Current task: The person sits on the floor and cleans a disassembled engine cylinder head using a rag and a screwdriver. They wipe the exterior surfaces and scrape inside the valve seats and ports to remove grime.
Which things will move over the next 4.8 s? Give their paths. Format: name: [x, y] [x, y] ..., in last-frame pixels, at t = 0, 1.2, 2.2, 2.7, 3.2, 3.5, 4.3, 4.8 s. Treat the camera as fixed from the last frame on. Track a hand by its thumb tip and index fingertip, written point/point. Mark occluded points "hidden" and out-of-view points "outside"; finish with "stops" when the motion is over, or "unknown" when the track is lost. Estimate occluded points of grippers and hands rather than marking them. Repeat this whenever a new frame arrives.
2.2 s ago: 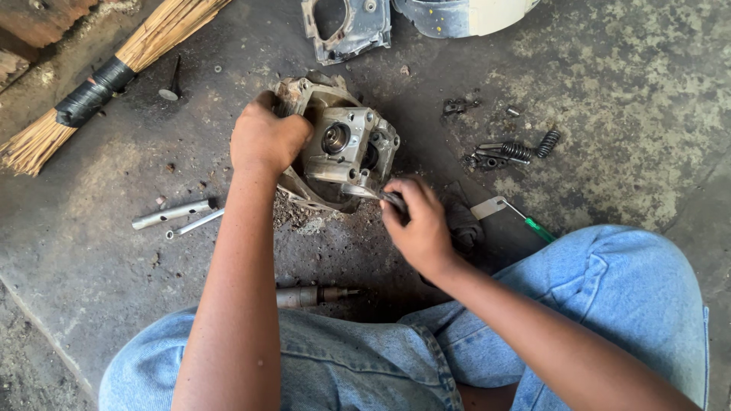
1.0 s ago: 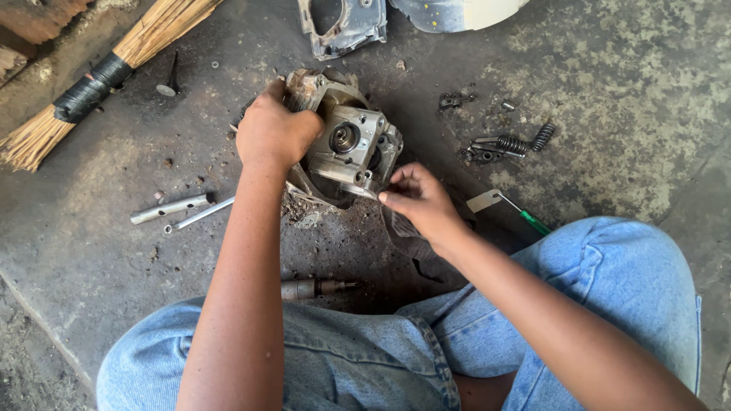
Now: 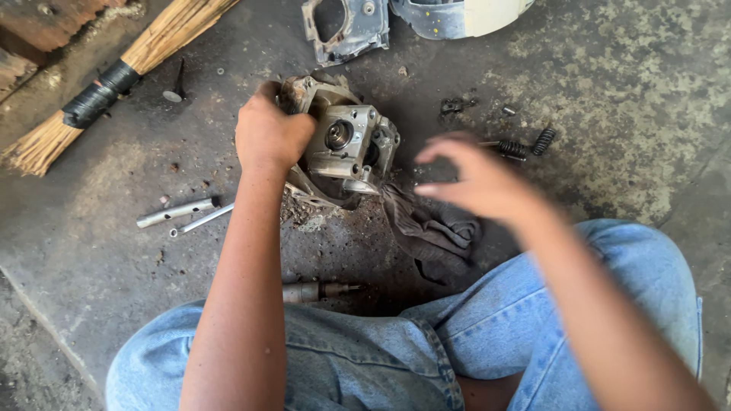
green-handled screwdriver: hidden [418, 189] [408, 191] [406, 196] [401, 220] [406, 225] [415, 194] [405, 197]
left hand: [307, 113]/[277, 90] [292, 109]/[269, 100] [290, 113]/[270, 106] [304, 119]/[287, 99] [302, 110]/[282, 94] [291, 112]/[275, 99] [295, 113]/[282, 97] [311, 113]/[288, 105]
right hand: [423, 193]/[421, 164] [414, 192]/[440, 191] [402, 196]/[418, 195] [405, 202]/[423, 205] [398, 224]/[418, 228] [407, 234]/[426, 244] [416, 201]/[426, 199] [405, 206]/[421, 210]

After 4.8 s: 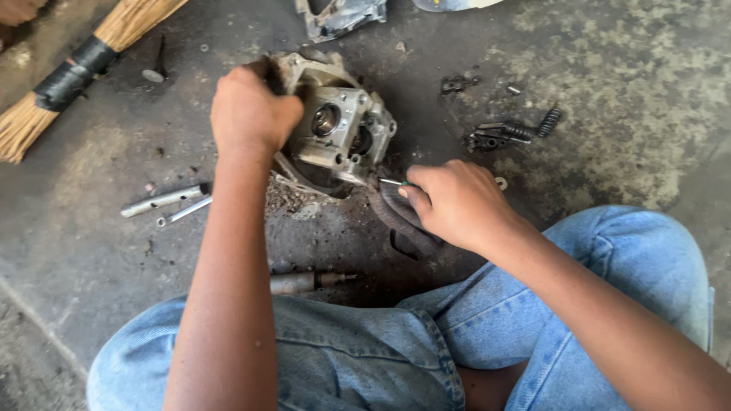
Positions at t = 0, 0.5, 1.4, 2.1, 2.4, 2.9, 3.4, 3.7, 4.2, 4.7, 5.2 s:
metal engine cylinder head: [329, 126] [321, 125] [340, 121] [347, 139] [349, 136] [348, 131] [340, 124] [329, 113] [332, 99] [322, 101] [326, 111]
green-handled screwdriver: [404, 184] [394, 186] [393, 186] [370, 205] [371, 202] [365, 201] [361, 193] [353, 183] [351, 182] stops
left hand: [302, 92]/[277, 82] [282, 90]/[269, 67] [315, 90]/[292, 66] [352, 114]/[307, 91] [350, 117]/[309, 100] [335, 110]/[310, 94] [326, 90]/[303, 68] [306, 94]/[291, 73] [310, 80]/[293, 70] [291, 85]/[282, 70] [300, 90]/[287, 70]
right hand: [404, 192]/[420, 196] [393, 198]/[417, 191] [410, 195]/[416, 196] [368, 205]/[376, 225] [375, 210]/[379, 214] [367, 215]/[369, 215] [369, 209]/[370, 206] [366, 198]/[365, 186] [369, 191]/[369, 195] [361, 181]/[367, 191] [352, 177]/[353, 186]

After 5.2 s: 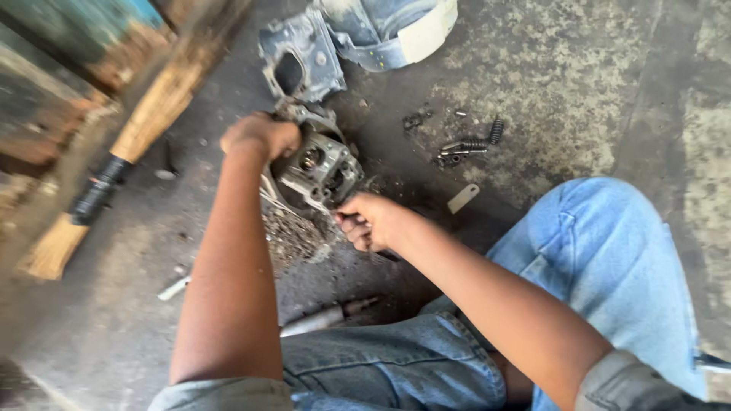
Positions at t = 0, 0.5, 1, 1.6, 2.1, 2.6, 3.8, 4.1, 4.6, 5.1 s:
metal engine cylinder head: [311, 160] [308, 156] [311, 160] [300, 159] [288, 158] [298, 156] [294, 162] stops
green-handled screwdriver: [338, 213] [349, 203] [351, 208] [356, 184] [343, 178] [349, 182] [353, 186] [352, 189] stops
left hand: [287, 148]/[275, 138] [283, 141]/[271, 138] [289, 137]/[272, 133] [265, 142]/[249, 150] [256, 139]/[235, 146] [265, 135]/[245, 150] [260, 146]/[243, 160] stops
right hand: [343, 209]/[345, 215] [364, 213]/[365, 206] [350, 203]/[357, 216] [353, 190]/[374, 184] [339, 186]/[354, 197] [348, 183]/[362, 189] [370, 186]/[353, 180] [378, 197]/[356, 184] [382, 195]/[359, 182] [369, 188]/[356, 190]

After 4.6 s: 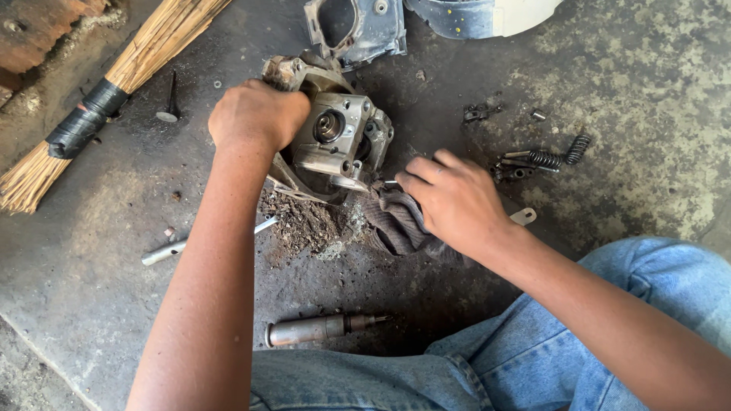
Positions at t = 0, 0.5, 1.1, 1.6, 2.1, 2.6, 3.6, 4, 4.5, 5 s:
metal engine cylinder head: [328, 130] [328, 131] [328, 131] [323, 131] [338, 149] [344, 146] [355, 155] [380, 179] [379, 169] [381, 166]
green-handled screwdriver: [395, 182] [396, 193] [393, 186] [379, 202] [350, 227] [358, 221] [541, 159] [664, 125] [593, 148] [512, 219]
left hand: [287, 103]/[262, 110] [288, 103]/[261, 107] [291, 102]/[268, 122] [290, 91]/[257, 102] [327, 111]/[302, 102] [331, 110]/[299, 94] [341, 137]/[317, 127] [351, 169]/[324, 177] [352, 151]/[320, 157] [349, 152]/[326, 153]
right hand: [430, 200]/[405, 177] [419, 193]/[401, 191] [419, 195]/[400, 188] [387, 205]/[396, 213] [366, 224]/[371, 223] [362, 211]/[368, 216] [475, 156]/[476, 161] [538, 116]/[526, 129] [504, 145]/[498, 154] [441, 231]/[467, 195]

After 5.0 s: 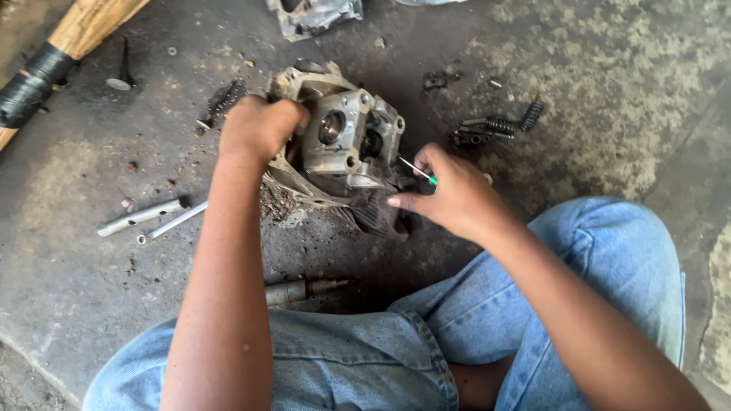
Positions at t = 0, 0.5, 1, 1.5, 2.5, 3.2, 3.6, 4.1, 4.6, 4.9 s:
metal engine cylinder head: [333, 135] [333, 136] [335, 139] [327, 140] [373, 154] [353, 139] [347, 129] [348, 131] stops
dark gray rag: [379, 212] [379, 212] [379, 212] [379, 212] [379, 212] [379, 212] [375, 209] [388, 224] [399, 232] [395, 230]
green-handled screwdriver: [429, 178] [436, 176] [409, 185] [407, 159] [398, 240] [536, 181] stops
left hand: [296, 119]/[276, 122] [298, 123]/[279, 131] [300, 123]/[277, 126] [286, 120]/[262, 131] [360, 117]/[329, 111] [338, 113]/[306, 104] [323, 91]/[301, 51] [391, 145]/[307, 17] [397, 147]/[313, 30] [402, 146]/[324, 9]
right hand: [390, 198]/[417, 162] [415, 185]/[416, 179] [410, 190]/[408, 189] [416, 188]/[415, 189] [382, 220]/[381, 234] [433, 191]/[440, 167] [376, 201]/[387, 187] [390, 197]/[399, 186] [373, 206]/[395, 184] [377, 200]/[402, 189]

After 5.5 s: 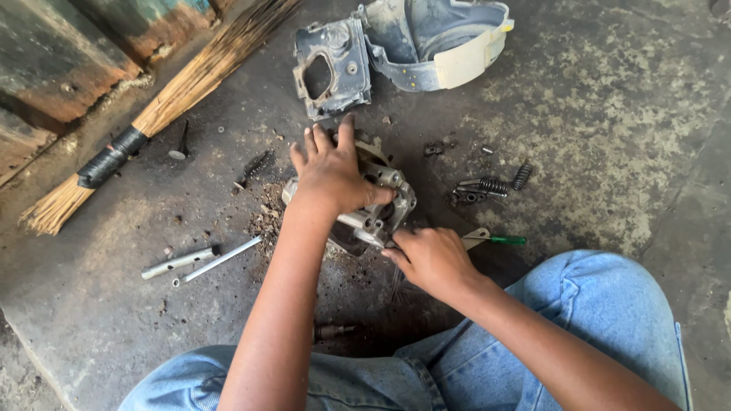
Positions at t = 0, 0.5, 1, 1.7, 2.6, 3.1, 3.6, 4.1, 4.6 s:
dark gray rag: [402, 277] [420, 279] [460, 250] [460, 252] [451, 242] [455, 239] [424, 220] [400, 250] [424, 240]
left hand: [395, 204]/[344, 110] [400, 199]/[345, 109] [382, 198]/[331, 101] [373, 192]/[321, 107] [376, 194]/[322, 105] [372, 191]/[325, 109] [389, 182]/[324, 100] [386, 186]/[325, 102] [388, 191]/[330, 110]
right hand: [387, 255]/[404, 250] [402, 240]/[401, 246] [470, 184]/[465, 190] [468, 195]/[465, 196] [462, 208]/[450, 196] [455, 208]/[449, 199] [396, 221]/[399, 209] [385, 249]/[386, 238] [412, 207]/[414, 200]

